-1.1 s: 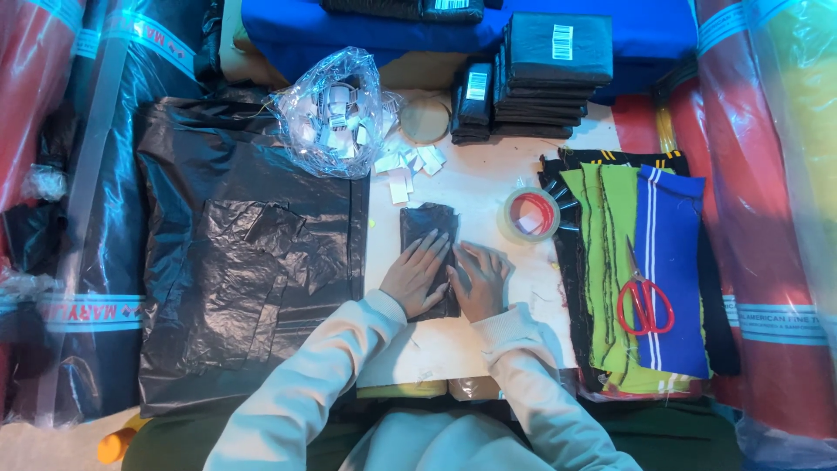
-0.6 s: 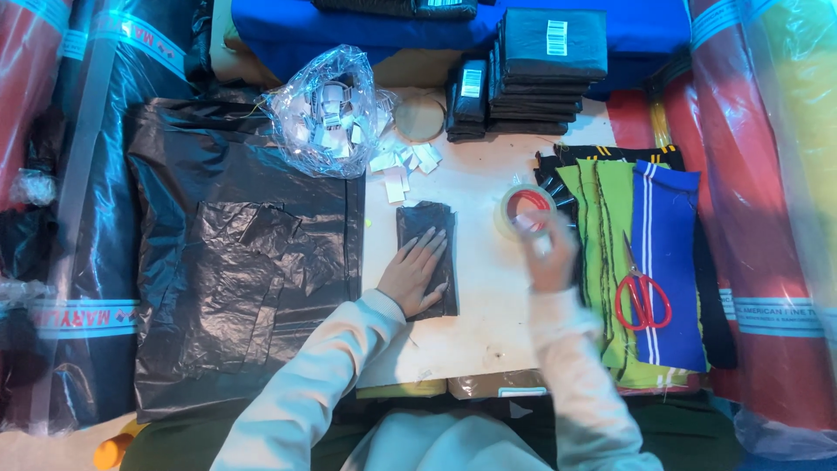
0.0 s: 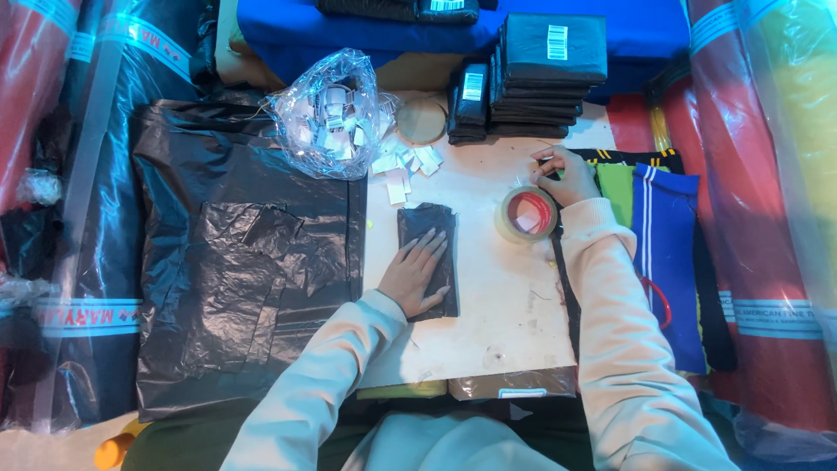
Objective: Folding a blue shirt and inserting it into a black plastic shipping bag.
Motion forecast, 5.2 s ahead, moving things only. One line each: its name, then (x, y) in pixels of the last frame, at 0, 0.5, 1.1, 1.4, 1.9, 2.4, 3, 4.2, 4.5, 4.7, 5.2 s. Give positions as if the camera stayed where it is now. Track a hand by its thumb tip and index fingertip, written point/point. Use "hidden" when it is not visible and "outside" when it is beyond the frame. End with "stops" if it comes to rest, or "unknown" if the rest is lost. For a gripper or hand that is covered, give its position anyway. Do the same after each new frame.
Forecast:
short strip of clear tape: (536, 178) (491, 215) (457, 245) (455, 245) (453, 248) (450, 253) (448, 254) hidden hidden hidden hidden
right hand: (531, 178)/(529, 160) (490, 213)/(491, 198) (457, 245)/(463, 217) (454, 245)/(460, 220) (456, 251)/(458, 224) (454, 252)/(454, 225) (463, 272)/(457, 255) (432, 267)/(455, 240) (431, 267)/(453, 239) (432, 267)/(453, 240) (453, 319)/(455, 289)

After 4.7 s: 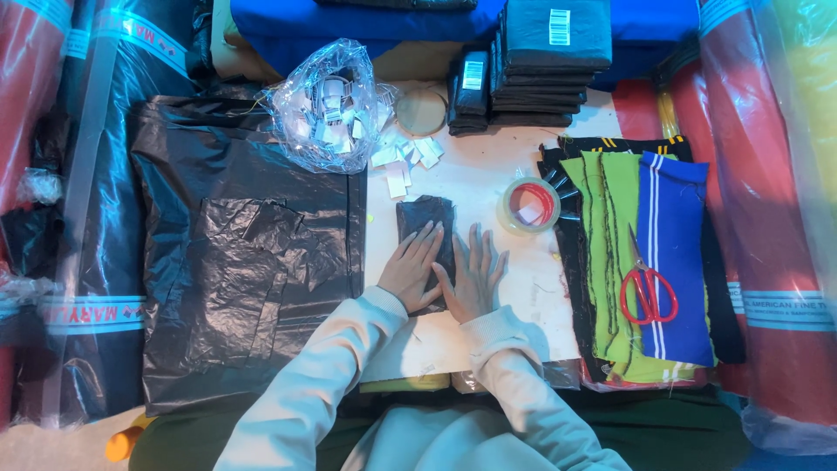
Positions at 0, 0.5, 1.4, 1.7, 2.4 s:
short strip of clear tape: hidden (544, 177) (544, 177) (538, 176) (518, 178)
left hand: (444, 283)/(443, 230) (455, 289)/(445, 233) (452, 285)/(453, 241) (454, 293)/(454, 242) (450, 300)/(449, 237)
right hand: (433, 262)/(454, 234) (454, 314)/(457, 284) (481, 277)/(478, 266) (531, 175)/(533, 170) (516, 177)/(515, 166)

